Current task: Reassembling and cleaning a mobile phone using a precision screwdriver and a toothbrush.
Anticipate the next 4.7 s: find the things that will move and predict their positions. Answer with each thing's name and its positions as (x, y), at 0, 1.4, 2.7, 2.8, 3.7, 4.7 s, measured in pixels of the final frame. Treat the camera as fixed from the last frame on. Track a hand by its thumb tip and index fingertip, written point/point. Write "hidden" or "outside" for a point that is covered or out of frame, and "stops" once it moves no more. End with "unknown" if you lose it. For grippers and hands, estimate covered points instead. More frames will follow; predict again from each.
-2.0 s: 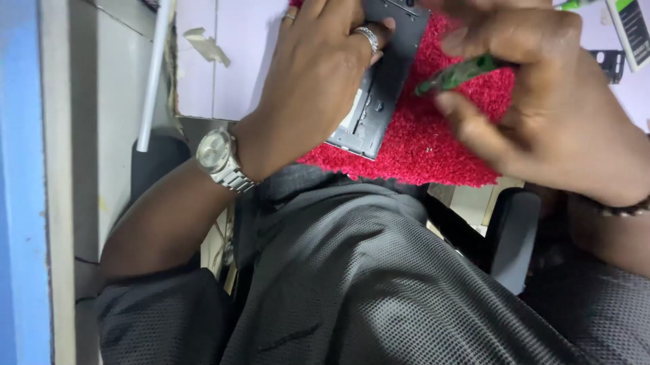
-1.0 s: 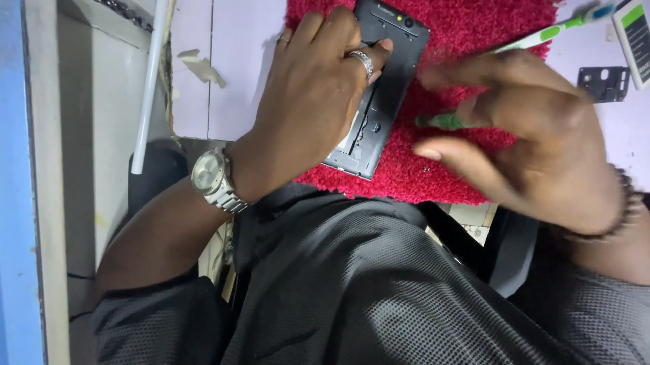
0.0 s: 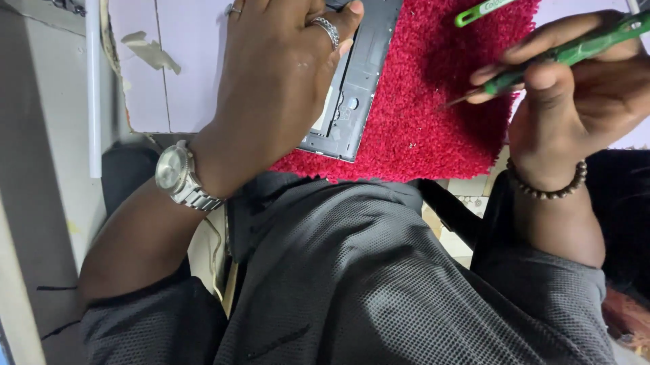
green precision screwdriver: (559, 57) (502, 53) (374, 35) (389, 56) hidden (516, 56)
left hand: (353, 17)/(333, 42) (348, 22)/(343, 34) (328, 64)/(314, 73) (321, 75)/(312, 72) (352, 29)/(314, 69) (351, 24)/(353, 23)
right hand: (542, 63)/(520, 57) (462, 75)/(451, 68) (352, 88)/outside (352, 94)/outside (405, 135)/(383, 143) (454, 77)/(462, 47)

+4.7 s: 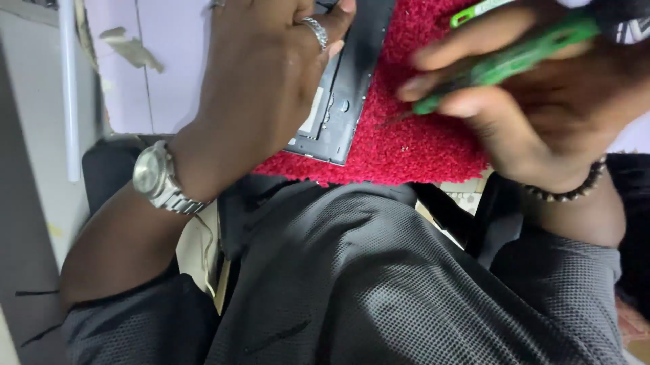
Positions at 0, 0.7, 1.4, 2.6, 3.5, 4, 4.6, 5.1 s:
green precision screwdriver: (508, 64) (590, 36) (576, 38) (549, 59) (456, 52) (457, 50) (449, 144) (418, 128)
left hand: (341, 24)/(344, 22) (323, 33)/(346, 1) (326, 32)/(339, 2) (335, 17)/(332, 24) (328, 20)/(339, 7) (332, 18)/(329, 32) (329, 19)/(333, 24) (337, 12)/(322, 36)
right hand: (445, 84)/(453, 52) (565, 26)/(631, 49) (565, 22)/(566, 32) (539, 43)/(526, 53) (428, 59)/(503, 33) (428, 60)/(532, 14) (479, 167)/(449, 116) (389, 154)/(381, 132)

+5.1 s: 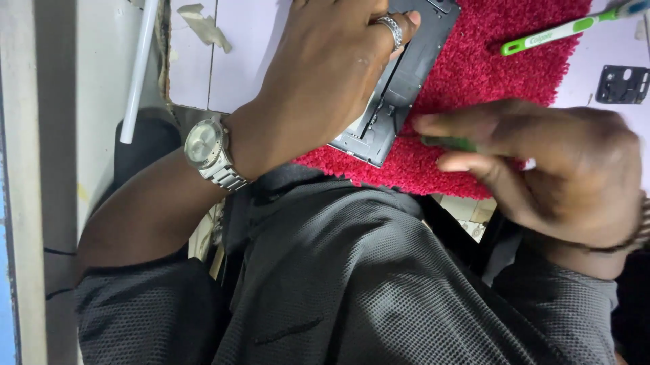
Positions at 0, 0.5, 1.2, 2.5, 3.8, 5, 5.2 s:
black mobile phone: (391, 76) (397, 73) (398, 73) (395, 70) (360, 74) (349, 69) (347, 69)
green precision screwdriver: (472, 145) (494, 133) (484, 146) (560, 71) (579, 105) (596, 111) (573, 75)
left hand: (409, 30)/(386, 50) (398, 34)/(405, 37) (414, 23)/(396, 39) (407, 67)/(421, 17) (386, 148)/(382, 139) (387, 134)/(414, 65) (389, 137)/(411, 63)
right hand: (440, 166)/(434, 145) (466, 158)/(527, 111) (422, 173)/(487, 156) (521, 76)/outside (579, 90)/(563, 103) (605, 101)/(573, 93) (576, 59)/(525, 81)

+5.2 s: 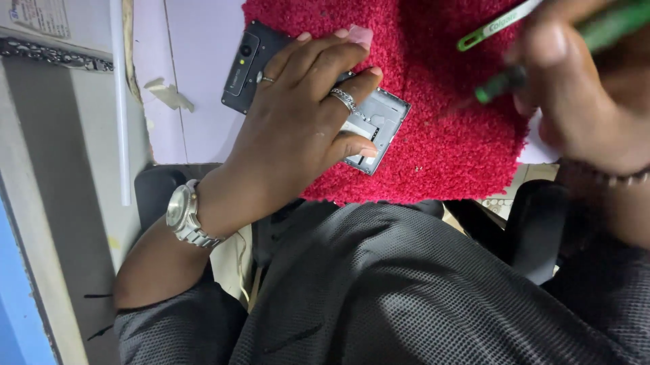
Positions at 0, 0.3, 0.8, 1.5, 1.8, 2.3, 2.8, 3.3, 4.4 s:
black mobile phone: (313, 96) (311, 95) (312, 95) (312, 93) (311, 95) (312, 96) (310, 97) (312, 91) (333, 104)
green precision screwdriver: (559, 51) (516, 26) (508, 28) (465, 96) (476, 78) (480, 61) (473, 80) (548, 66) (567, 52)
left hand: (370, 151)/(374, 77) (371, 155)/(371, 79) (369, 157)/(372, 77) (371, 152)/(370, 84) (374, 151)/(373, 77) (379, 134)/(377, 78) (366, 108)/(363, 99) (364, 104)/(373, 77) (437, 134)/(429, 118)
right hand: (552, 37)/(511, 63) outside outside (421, 140)/(434, 99) (410, 114)/(426, 78) (420, 107)/(492, 17) (422, 101)/(463, 59) (505, 63)/(610, 33) (581, 27)/outside

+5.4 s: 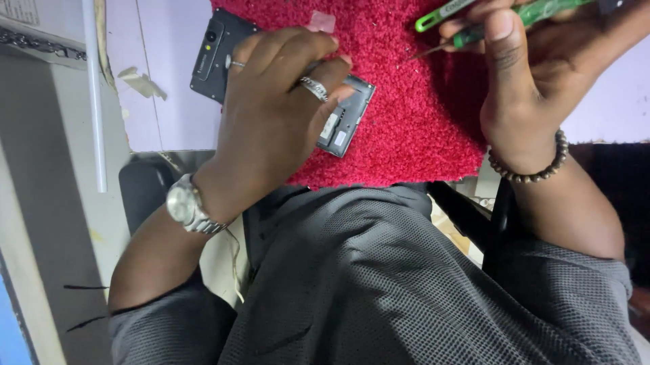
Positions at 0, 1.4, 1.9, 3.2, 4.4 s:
black mobile phone: (282, 81) (271, 87) (275, 86) (276, 88) (270, 88)
green precision screwdriver: (518, 18) (486, 104) (477, 105) (457, 101) (404, 107)
left hand: (350, 87)/(343, 68) (373, 132)/(342, 121) (365, 122)/(337, 125) (317, 149)/(327, 84) (318, 136)/(326, 86)
right hand: outside (471, 108)/(556, 87) (467, 106)/(560, 84) (439, 105)/(539, 62) (366, 159)/(414, 72)

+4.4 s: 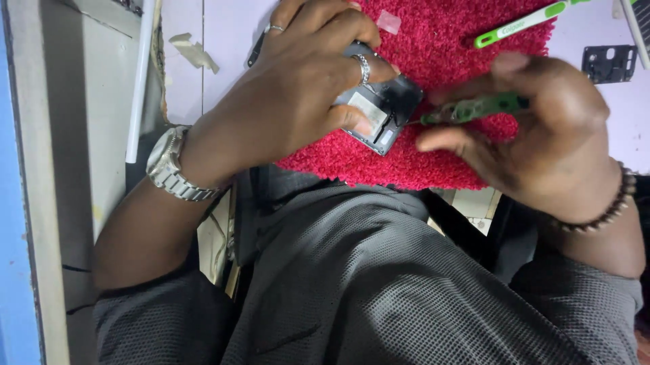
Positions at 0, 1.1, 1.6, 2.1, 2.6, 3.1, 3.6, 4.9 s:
black mobile phone: (333, 73) (331, 71) (347, 75) (350, 89) stops
green precision screwdriver: (477, 107) (487, 116) (620, 45) (591, 52) (589, 56) (536, 127) (526, 125) (490, 157)
left hand: (371, 128)/(392, 79) (358, 148)/(386, 79) (380, 144)/(396, 61) (386, 154)/(401, 73) (387, 152)/(403, 70) (363, 153)/(396, 71) (364, 155)/(396, 70) (370, 149)/(399, 71)
right hand: (419, 155)/(503, 74) (431, 128)/(538, 104) (623, 29)/(639, 41) (589, 39)/(633, 49) (583, 48)/(633, 49) (515, 122)/(616, 105) (500, 125)/(592, 106) (423, 172)/(496, 144)

